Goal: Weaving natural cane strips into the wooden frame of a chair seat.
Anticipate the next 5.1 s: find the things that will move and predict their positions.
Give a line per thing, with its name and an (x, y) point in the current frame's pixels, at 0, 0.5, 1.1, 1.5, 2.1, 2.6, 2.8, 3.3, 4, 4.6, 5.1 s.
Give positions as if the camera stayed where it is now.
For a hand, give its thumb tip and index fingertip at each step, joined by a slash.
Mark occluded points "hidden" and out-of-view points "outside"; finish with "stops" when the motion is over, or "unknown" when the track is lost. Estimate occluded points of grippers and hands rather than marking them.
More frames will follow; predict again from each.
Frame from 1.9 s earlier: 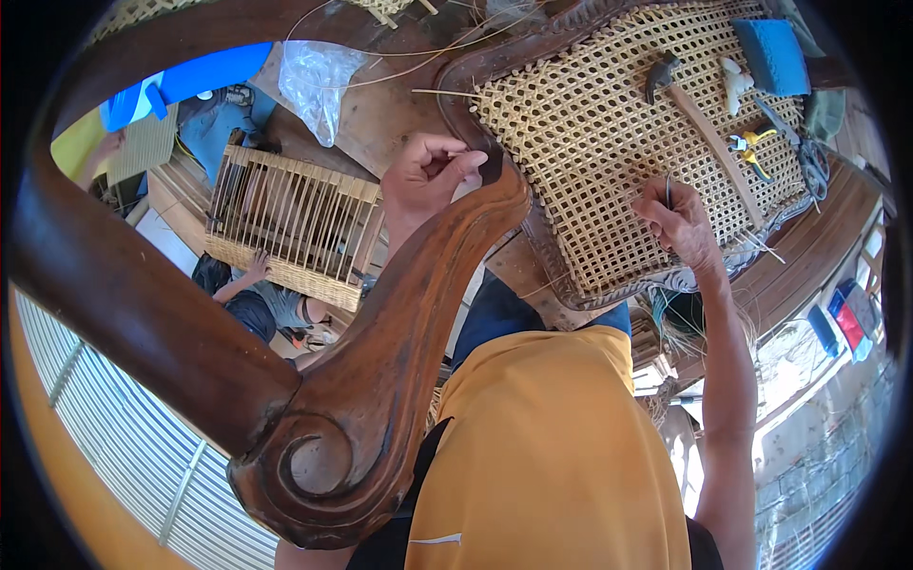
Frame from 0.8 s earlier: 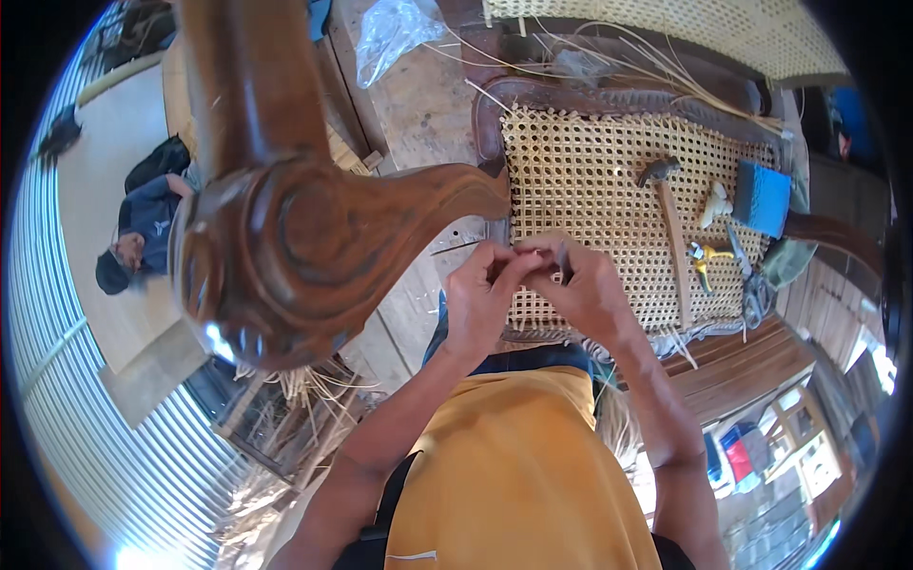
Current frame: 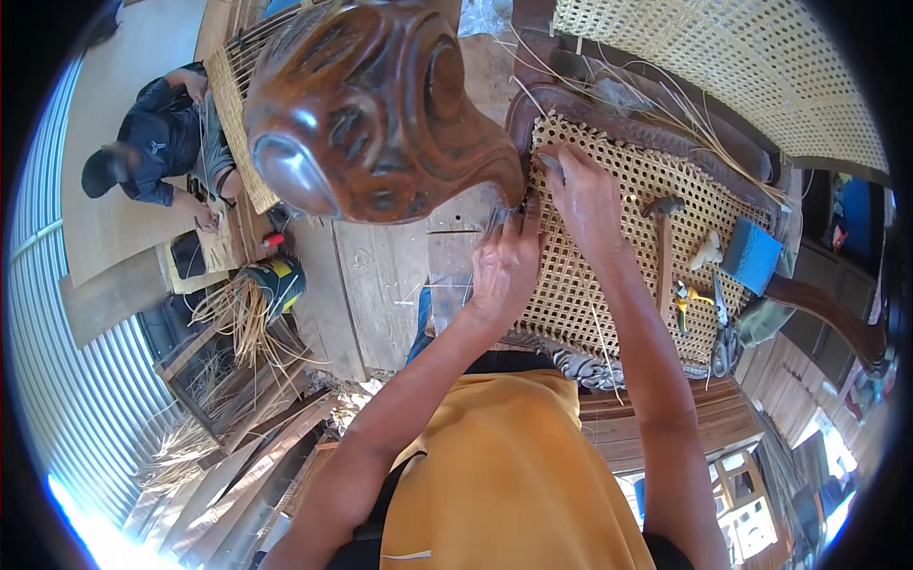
wooden-handled hammer: (665, 259) (665, 259) (675, 242) (565, 212) (610, 215) (649, 246) stops
small metal weaving tool: (552, 167) (541, 184) (680, 286) (578, 271) (618, 266) (577, 275) (581, 263) (612, 385) (574, 361) (541, 340) (539, 314)
long thin cane strip: (447, 286) hidden hidden hidden hidden (458, 283) (457, 293) (590, 369) (599, 375) (610, 336) (606, 316)
left hand: (540, 235)/(533, 197) (520, 244)/(511, 221) (499, 225)/(472, 198) (488, 237)/(472, 212) (488, 249)/(479, 227) (517, 263)/(525, 249) (529, 256)/(543, 242) (591, 344)/(595, 332) (512, 382)/(548, 373) (566, 277)/(563, 267) (584, 256)/(575, 251)
right hand: (550, 168)/(547, 157) (545, 180)/(539, 156) (663, 266)/(673, 261) (563, 249)/(574, 220) (600, 244)/(619, 221) (572, 277)/(582, 279) (574, 268)/(582, 268) (601, 382)/(599, 377) (571, 362)/(544, 364) (545, 356)/(531, 341) (541, 324)/(546, 309)

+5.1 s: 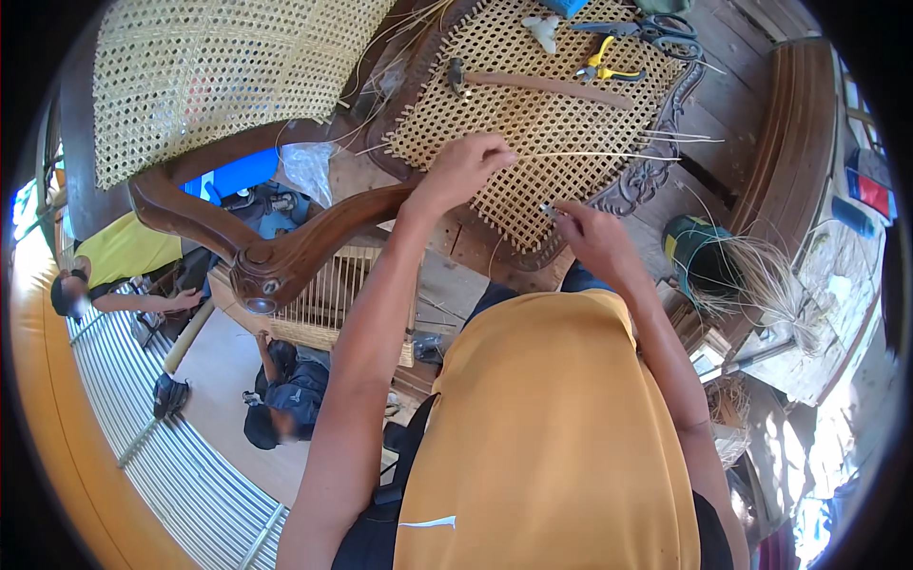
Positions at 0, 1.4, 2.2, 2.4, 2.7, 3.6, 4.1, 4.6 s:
small metal weaving tool: (549, 212) (515, 196) (494, 195) (491, 178) (478, 168) (507, 154) (488, 167) (484, 166)
long thin cane strip: (571, 155) (490, 173) (459, 181) (457, 189) (457, 198) (475, 156) (472, 162) (407, 176)
left hand: (504, 155)/(499, 160) (487, 162)/(479, 155) (466, 150)/(456, 147) (445, 153)/(437, 151) (432, 141)/(432, 151) (455, 161)/(445, 153) (470, 155)/(463, 154) (467, 152)/(461, 154)
right hand: (555, 216)/(553, 203) (525, 204)/(524, 197) (499, 195)/(509, 193) (497, 175)/(508, 178) (491, 171)/(492, 167) (501, 157)/(526, 156) (496, 168)/(512, 167) (492, 162)/(502, 161)

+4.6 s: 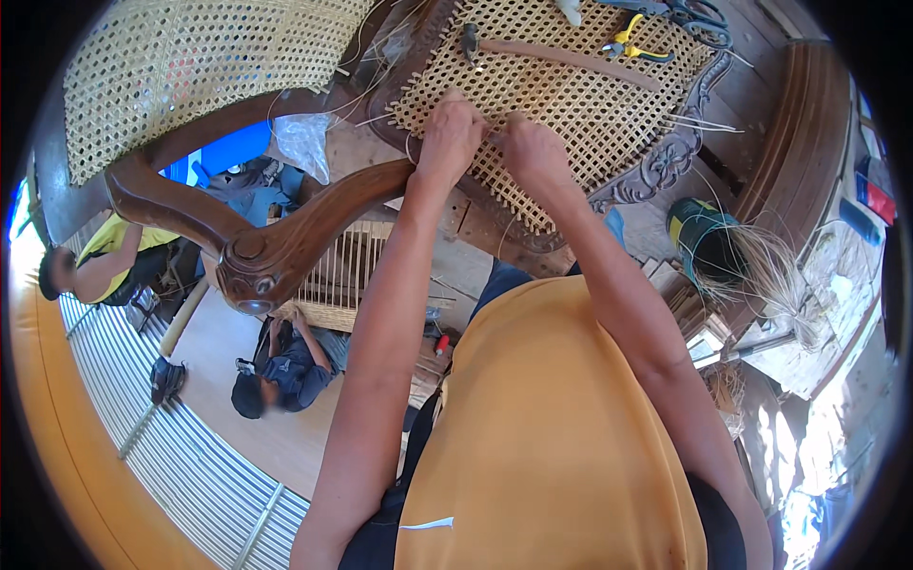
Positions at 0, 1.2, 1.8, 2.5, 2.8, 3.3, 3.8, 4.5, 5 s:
small metal weaving tool: (495, 140) (522, 137) (503, 133) (563, 137) (534, 139) (510, 133) (609, 127) (617, 141) (523, 130)
long thin cane strip: (412, 148) (412, 149) (409, 154) (415, 161) (417, 153) (408, 152) (433, 159) (456, 145) (486, 134)
left hand: (477, 124)/(471, 125) (509, 131)/(498, 131) (478, 121)/(470, 121) (499, 133)/(497, 123) (516, 131)/(508, 126) (500, 125)/(491, 125) (519, 169)/(506, 162) (461, 145)/(460, 148) (463, 140)/(454, 141)
right hand: (505, 135)/(514, 135) (526, 139)/(546, 139) (518, 136)/(523, 132) (551, 132)/(577, 133) (537, 138)/(555, 142) (521, 130)/(538, 134) (584, 140)/(602, 140) (603, 146)/(617, 144) (526, 139)/(537, 128)

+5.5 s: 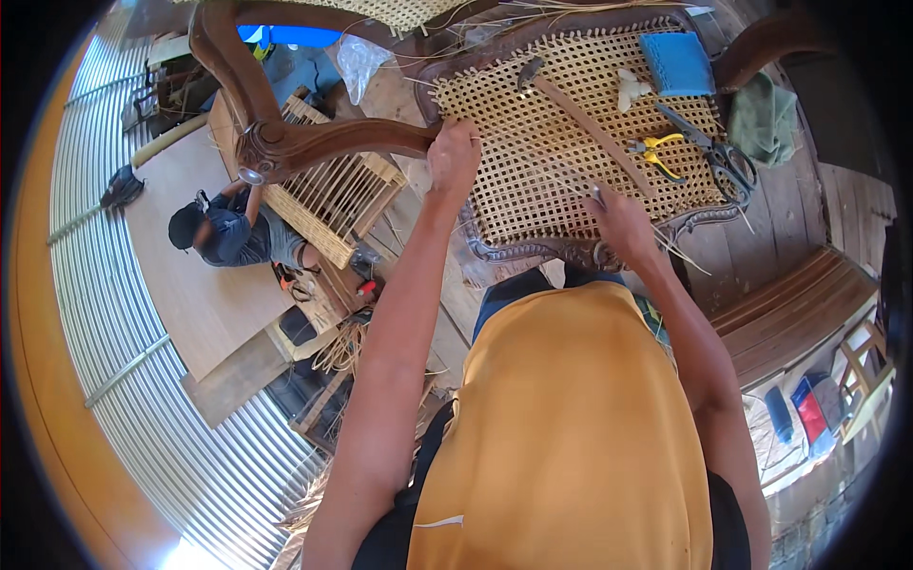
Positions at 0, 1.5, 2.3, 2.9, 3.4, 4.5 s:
small metal weaving tool: (595, 194) (594, 267) (535, 174) (528, 162) (562, 181) (588, 202)
long thin cane strip: (528, 154) (547, 139) (513, 161) (513, 164) (556, 176) (566, 184)
left hand: (473, 138)/(473, 135) (524, 147)/(521, 144) (518, 143)/(511, 136) (526, 147)/(521, 144) (547, 171)/(547, 158) (536, 164)/(537, 159)
right hand: (583, 200)/(594, 196) (597, 269)/(604, 271) (543, 179)/(552, 186) (536, 170)/(546, 177) (564, 185)/(582, 200) (581, 195)/(596, 212)

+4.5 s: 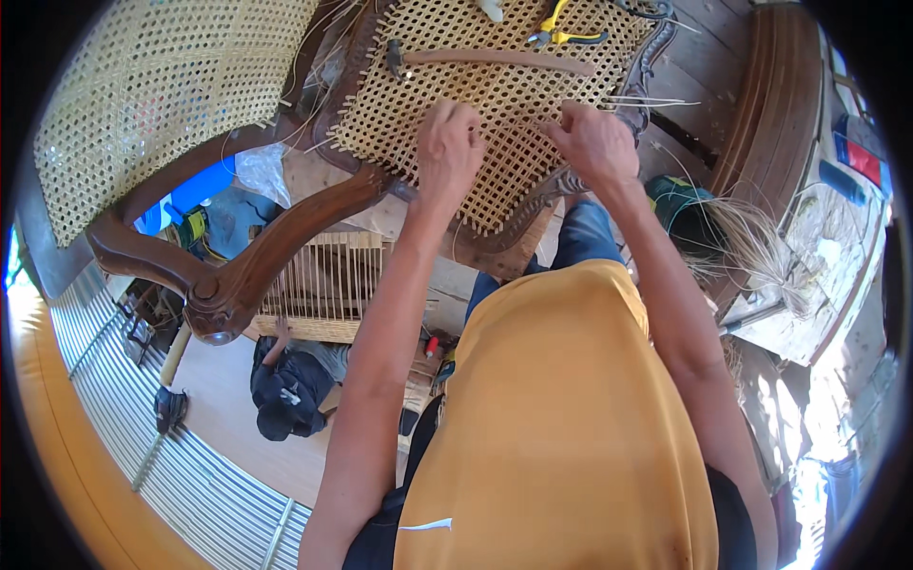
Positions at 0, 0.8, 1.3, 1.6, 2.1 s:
small metal weaving tool: (546, 125) (500, 132) (490, 124) (600, 117) (499, 116)
long thin cane strip: (514, 124) (487, 126) (481, 123) (469, 146) (463, 123)
left hand: (475, 130)/(471, 125) (479, 119)/(472, 120) (485, 126)/(479, 124) (452, 128)/(441, 127) (468, 128)/(445, 124)
right hand: (536, 124)/(561, 128) (505, 130)/(517, 130) (502, 127)/(522, 130) (581, 120)/(609, 131) (504, 131)/(516, 120)

